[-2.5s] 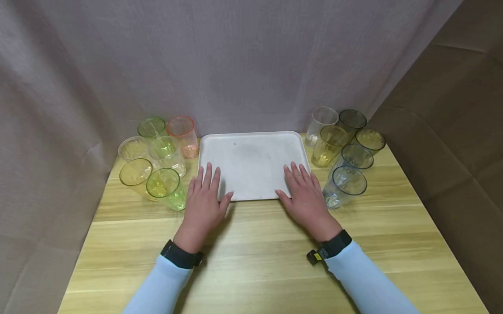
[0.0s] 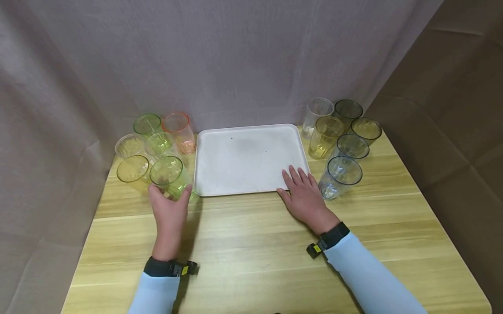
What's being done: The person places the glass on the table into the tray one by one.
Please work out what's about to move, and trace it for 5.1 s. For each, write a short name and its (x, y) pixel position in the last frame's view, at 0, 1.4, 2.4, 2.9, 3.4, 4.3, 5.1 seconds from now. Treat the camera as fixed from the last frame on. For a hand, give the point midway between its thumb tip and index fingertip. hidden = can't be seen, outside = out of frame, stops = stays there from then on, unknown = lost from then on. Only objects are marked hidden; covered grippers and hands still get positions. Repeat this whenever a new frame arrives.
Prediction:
green glass: (171, 176) (207, 119) stops
left hand: (188, 180) (217, 123) (217, 125) (219, 135) (214, 163) (148, 182) (154, 176)

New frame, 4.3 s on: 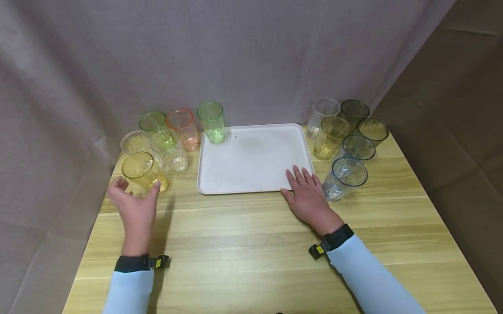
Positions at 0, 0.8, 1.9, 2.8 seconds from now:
yellow glass: (145, 172) (145, 173) (196, 154) hidden
left hand: (152, 179) (158, 173) (207, 156) unknown

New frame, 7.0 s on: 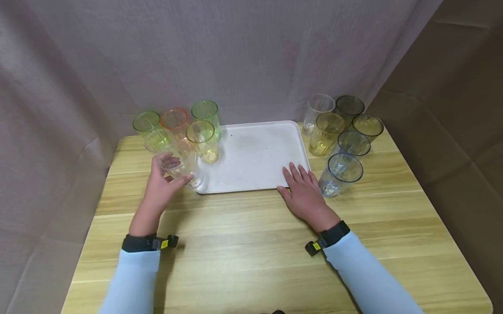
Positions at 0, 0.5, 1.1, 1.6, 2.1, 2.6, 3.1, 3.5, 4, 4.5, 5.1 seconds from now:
clear glass: (180, 167) (197, 165) stops
blue glass: (340, 175) (340, 175) (340, 175) (340, 175) (340, 175) (340, 175) (340, 175) (339, 175) (340, 175) (311, 163) hidden
left hand: (190, 164) (207, 160) (211, 165) (214, 172) stops

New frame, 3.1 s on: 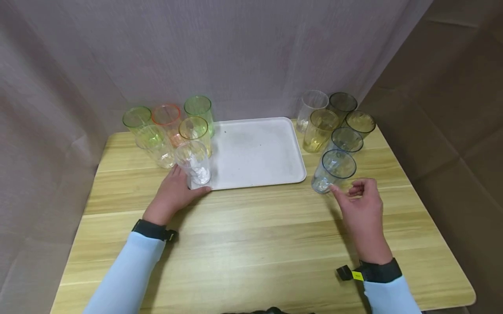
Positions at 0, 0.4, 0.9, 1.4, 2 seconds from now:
blue glass: (333, 172) (333, 172) (333, 172) (305, 160) hidden
right hand: (346, 185) (343, 170) (339, 168) (313, 157) unknown

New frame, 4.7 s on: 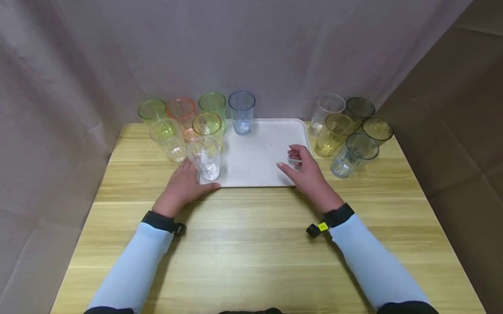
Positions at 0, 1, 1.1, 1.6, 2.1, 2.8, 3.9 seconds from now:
blue glass: (354, 155) (355, 155) (355, 155) (355, 156) (334, 152) (258, 137) hidden
right hand: (292, 154) (367, 159) (364, 157) (361, 156) (339, 152) (267, 137) unknown

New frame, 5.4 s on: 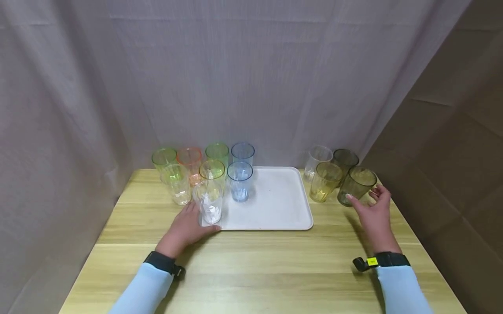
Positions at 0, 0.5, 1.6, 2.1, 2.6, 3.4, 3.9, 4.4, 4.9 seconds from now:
smoky gray glass: (356, 186) (356, 187) (318, 204) (278, 203) (248, 202) (241, 203) stops
right hand: (371, 189) (368, 182) (329, 199) (289, 199) (258, 198) (251, 200) (292, 198) (341, 184) (336, 179)

